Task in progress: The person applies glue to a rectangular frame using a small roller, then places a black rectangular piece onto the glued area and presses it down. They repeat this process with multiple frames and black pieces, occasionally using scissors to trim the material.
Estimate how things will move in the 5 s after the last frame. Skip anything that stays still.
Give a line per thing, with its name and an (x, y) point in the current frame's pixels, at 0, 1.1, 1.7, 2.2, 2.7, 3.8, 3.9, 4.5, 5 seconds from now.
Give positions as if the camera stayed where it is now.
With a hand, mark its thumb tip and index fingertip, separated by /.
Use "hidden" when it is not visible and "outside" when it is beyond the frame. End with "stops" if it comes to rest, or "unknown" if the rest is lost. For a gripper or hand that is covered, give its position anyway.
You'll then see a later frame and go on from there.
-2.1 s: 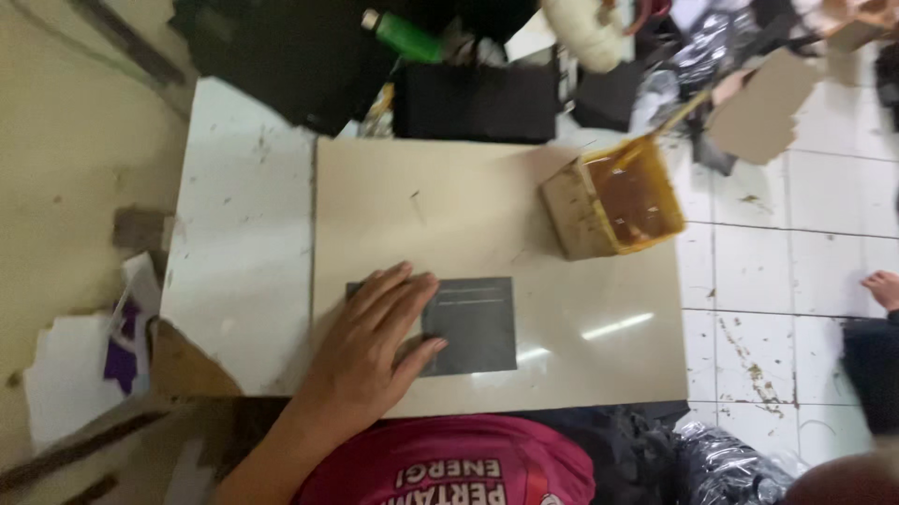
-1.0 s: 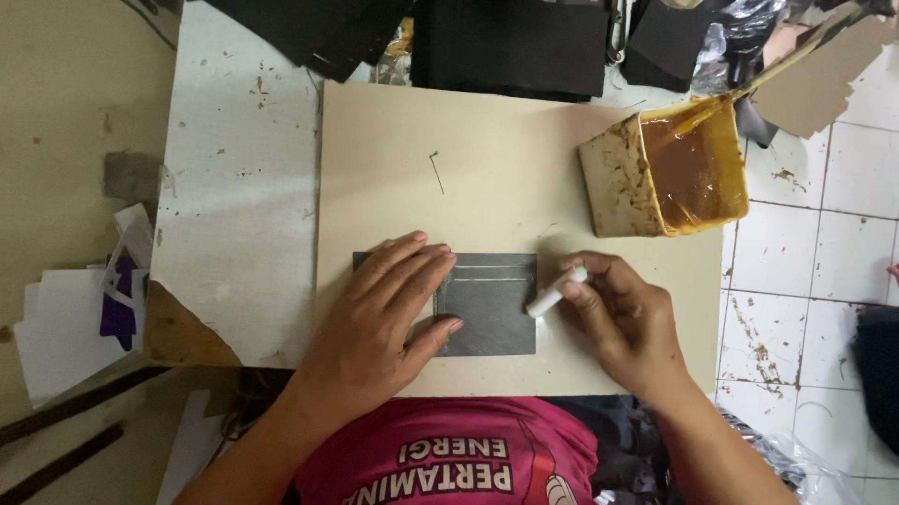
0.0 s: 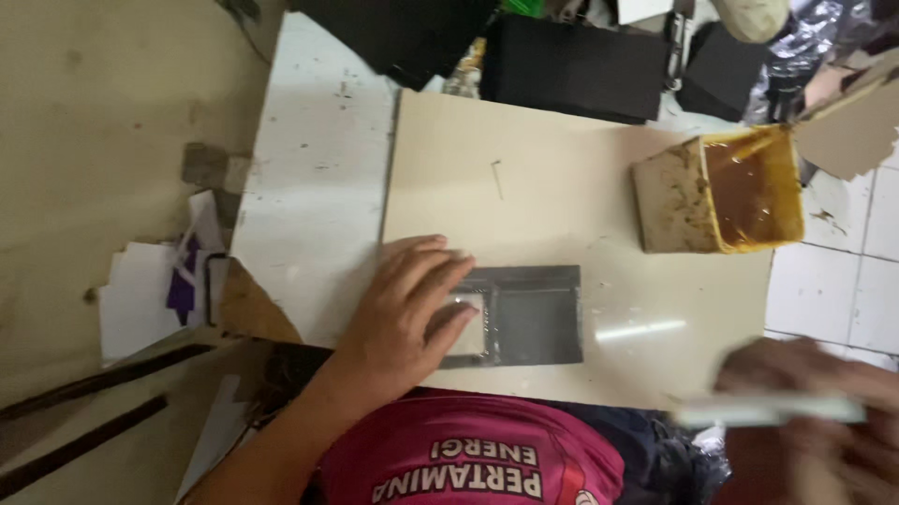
gray wallet panel with clear window: (492, 316) (516, 340) (524, 338) (528, 344) (504, 324) (520, 335) stops
white glue applicator stick: (770, 411) (615, 275) (585, 344) outside (796, 172) (526, 233) (521, 232) (520, 264) (506, 310)
left hand: (477, 320)/(474, 268) (499, 374)/(455, 359) (500, 376)/(457, 368) (482, 385)/(467, 385) (477, 380)/(467, 364) (494, 397)/(468, 380) stops
right hand: (803, 423)/(784, 382) (629, 284)/(637, 271) (589, 358)/(585, 342) outside (820, 182)/(822, 162) (537, 230)/(537, 223) (531, 229)/(532, 220) (531, 260)/(533, 256) (513, 320)/(513, 296)

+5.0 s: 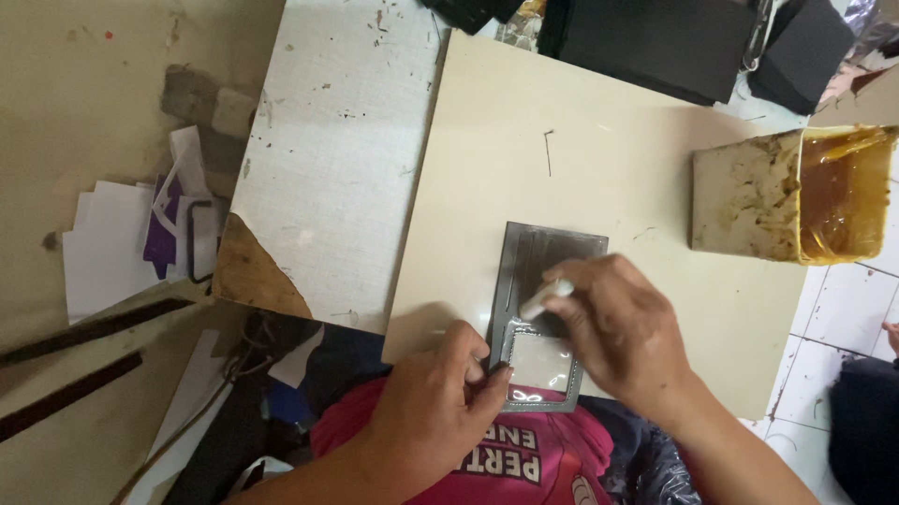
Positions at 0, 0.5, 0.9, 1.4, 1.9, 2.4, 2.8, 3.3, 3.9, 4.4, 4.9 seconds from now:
gray wallet panel with clear window: (548, 318) (547, 323) (546, 322) (548, 324) (550, 326) (552, 331) (512, 318) (520, 314) (528, 320) (523, 319) (517, 310)
white glue applicator stick: (545, 299) (597, 227) (552, 294) (557, 303) (554, 322) (565, 323) (725, 297) (653, 335) (588, 386) (554, 403) (582, 417)
left hand: (508, 386)/(483, 368) (506, 383)/(482, 369) (504, 384)/(482, 367) (503, 384)/(483, 368) (504, 384)/(483, 369) (502, 383)/(485, 367) (445, 296)/(485, 291) (505, 310)/(500, 272) (518, 320)/(509, 314) (512, 317)/(508, 302) (506, 302)/(501, 285)
right hand: (552, 310)/(554, 284) (613, 234)/(617, 214) (563, 301)/(559, 284) (565, 320)/(562, 295) (562, 340)/(556, 318) (588, 343)/(572, 321) (749, 311)/(766, 292) (688, 350)/(673, 329) (621, 411)/(583, 372) (580, 426)/(561, 384) (610, 449)/(556, 418)

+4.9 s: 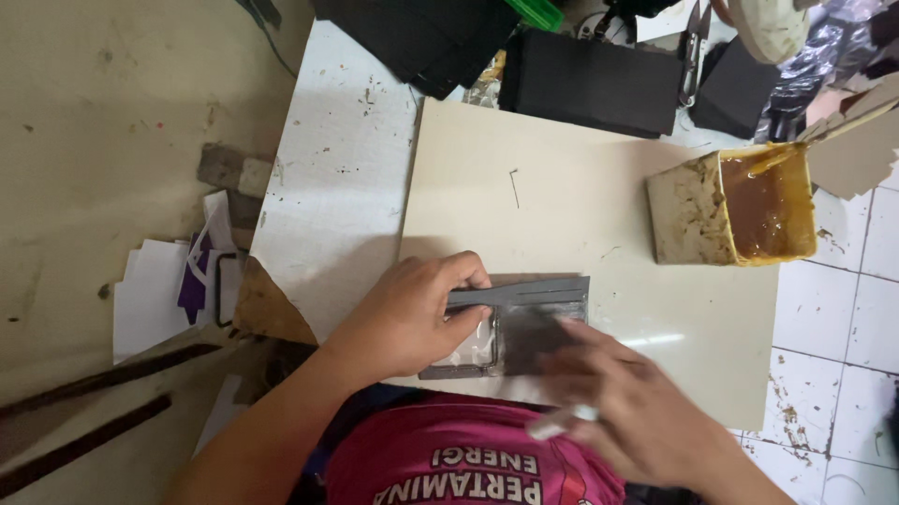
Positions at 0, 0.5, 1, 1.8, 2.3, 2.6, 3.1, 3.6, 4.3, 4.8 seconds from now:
gray wallet panel with clear window: (501, 328) (514, 316) stops
white glue applicator stick: (562, 421) (840, 227) (812, 216) (543, 287) (530, 329) (568, 312) (552, 304) (532, 305) (548, 339) (577, 320)
left hand: (490, 321)/(486, 307) (497, 307)/(491, 272) (486, 349)/(476, 270) (487, 349)/(473, 277) stops
right hand: (582, 442)/(544, 427) (871, 237)/(874, 224) (829, 216)/(824, 202) (556, 288)/(553, 292) (539, 333)/(536, 315) (577, 321)/(559, 321) (560, 313)/(550, 301) (544, 315)/(533, 303) (556, 357)/(545, 341) (586, 334)/(576, 320)

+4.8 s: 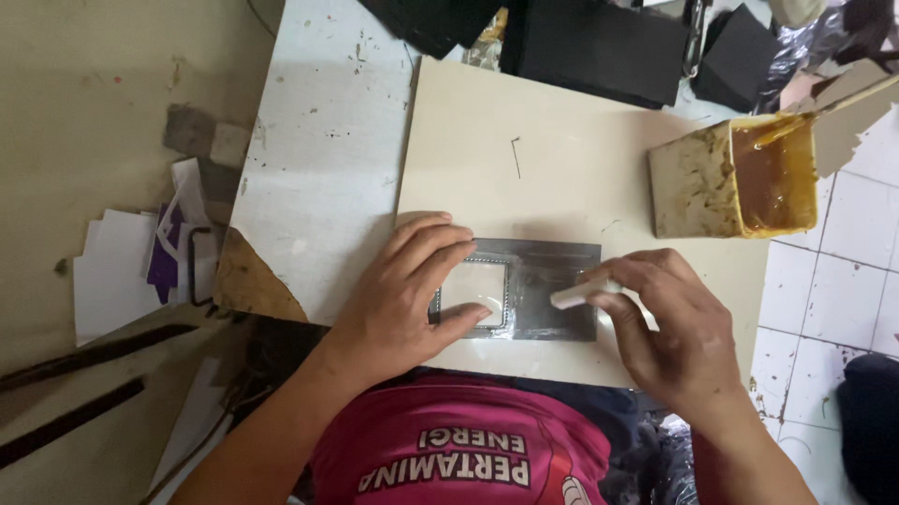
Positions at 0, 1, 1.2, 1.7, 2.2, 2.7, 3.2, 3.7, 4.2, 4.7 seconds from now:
white glue applicator stick: (584, 292) (792, 175) (830, 191) (562, 275) (532, 326) (531, 288) (540, 303) (563, 275) (767, 345) (835, 166)
left hand: (493, 318)/(475, 253) (488, 322)/(477, 249) (489, 322)/(479, 251) (492, 321)/(477, 252) (493, 317)/(475, 253) (491, 318)/(474, 254) (490, 319)/(473, 255) (490, 320)/(474, 253) (499, 319)/(486, 253) (474, 301)/(475, 255)
right hand: (594, 306)/(583, 291) (823, 177)/(818, 159) (861, 189)/(858, 172) (577, 278)/(568, 263) (540, 340)/(531, 321) (537, 297)/(527, 280) (555, 317)/(546, 298) (571, 289)/(551, 281) (829, 357)/(769, 345) (836, 195)/(845, 191)

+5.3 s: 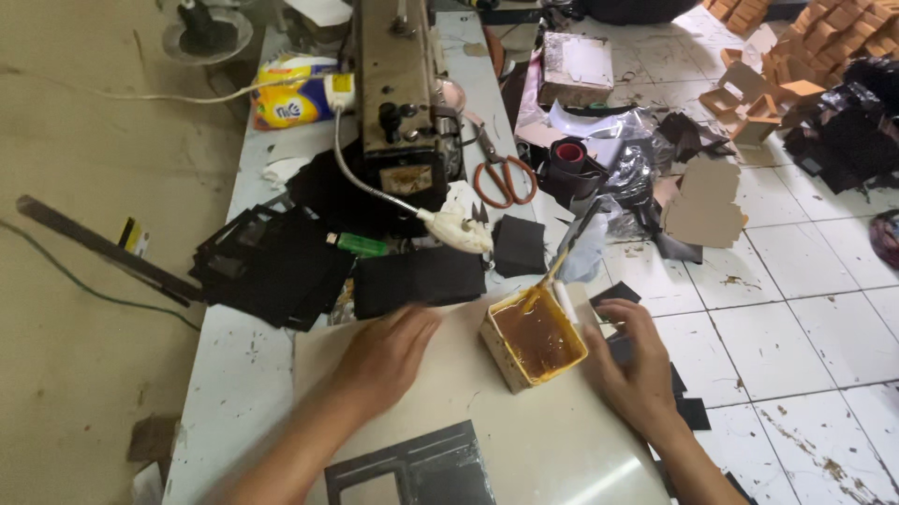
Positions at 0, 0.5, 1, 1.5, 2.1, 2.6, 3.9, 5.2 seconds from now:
small black rectangular piece: (520, 245) (518, 245) (439, 374) outside outside outside (452, 496) (452, 495)
left hand: (432, 338)/(443, 330) (512, 265)/(521, 253) (417, 395)/(429, 387) outside outside outside outside outside/(428, 497)
right hand: (593, 339)/(600, 320) (661, 420)/(664, 391) (617, 475)/(613, 445) outside outside (482, 503)/outside (480, 487)/(473, 473) (481, 490)/(477, 474)

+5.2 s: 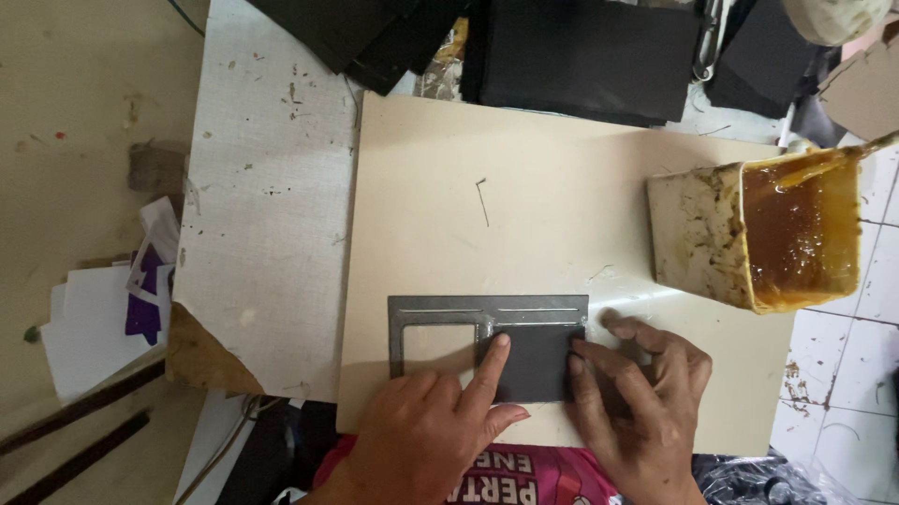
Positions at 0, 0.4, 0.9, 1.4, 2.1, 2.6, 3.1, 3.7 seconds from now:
gray wallet panel with clear window: (487, 349) (487, 349) (491, 346) (486, 346) (491, 347) (491, 347) (506, 368) (485, 371)
small black rectangular piece: (538, 363) (543, 362) (546, 365) (538, 370) (541, 375) (543, 378) (565, 397) (555, 411)
left hand: (530, 421)/(505, 353) (523, 414)/(503, 348) (456, 377)/(499, 326) (497, 403)/(515, 344) (385, 436)/(381, 407) (434, 377)/(398, 302) (436, 412)/(431, 375) (409, 394)/(385, 353)
right hand: (578, 371)/(579, 353) (533, 341)/(591, 276) (575, 362)/(639, 289) (534, 395)/(589, 297) (429, 401)/(428, 286) outside (606, 420)/(662, 314) (590, 405)/(622, 310)

